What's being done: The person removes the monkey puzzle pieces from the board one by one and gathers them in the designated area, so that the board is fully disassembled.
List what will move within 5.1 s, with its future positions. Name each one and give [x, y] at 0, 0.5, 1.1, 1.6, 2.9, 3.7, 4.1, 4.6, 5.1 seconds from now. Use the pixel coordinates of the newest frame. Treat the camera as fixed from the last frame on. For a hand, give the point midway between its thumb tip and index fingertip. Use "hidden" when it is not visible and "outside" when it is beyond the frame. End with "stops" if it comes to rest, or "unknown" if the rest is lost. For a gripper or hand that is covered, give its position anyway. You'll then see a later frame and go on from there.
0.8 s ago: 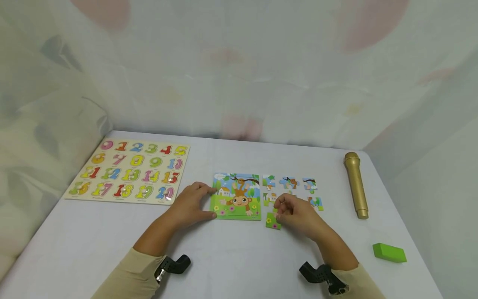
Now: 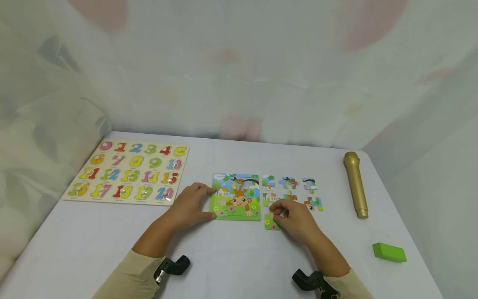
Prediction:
left hand: [209, 204] [210, 204] [219, 206] stops
right hand: [268, 216] [267, 213] [252, 203] [234, 200] [235, 206] [229, 206] [229, 204] [232, 199] [235, 198]

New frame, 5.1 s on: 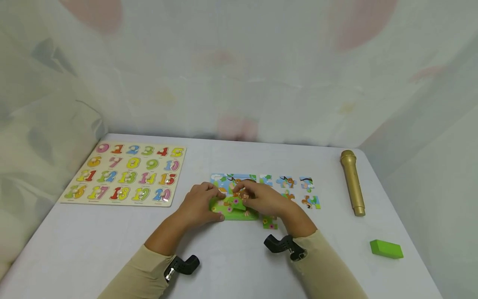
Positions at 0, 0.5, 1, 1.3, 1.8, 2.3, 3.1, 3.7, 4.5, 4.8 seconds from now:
green puzzle piece with pink flower: [238, 203] [250, 205] [265, 207] [273, 208] [292, 219] [291, 222] stops
right hand: [233, 197] [245, 200] [260, 203] [270, 206] [288, 215] [288, 219] [289, 221] [289, 215] [257, 201] [248, 201]

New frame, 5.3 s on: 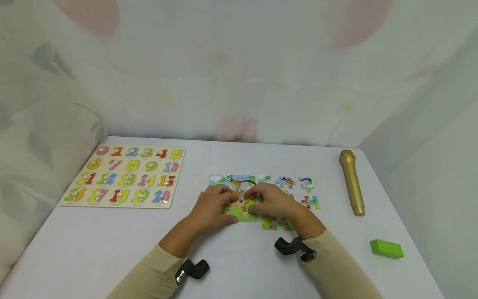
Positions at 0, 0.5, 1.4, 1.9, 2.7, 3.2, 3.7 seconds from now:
green puzzle piece with monkey paw: [249, 210] [249, 210] [250, 209] [252, 209] [286, 213] [302, 217] [313, 222]
right hand: [241, 204] [242, 206] [242, 204] [248, 202] [282, 208] [299, 211] [309, 216]

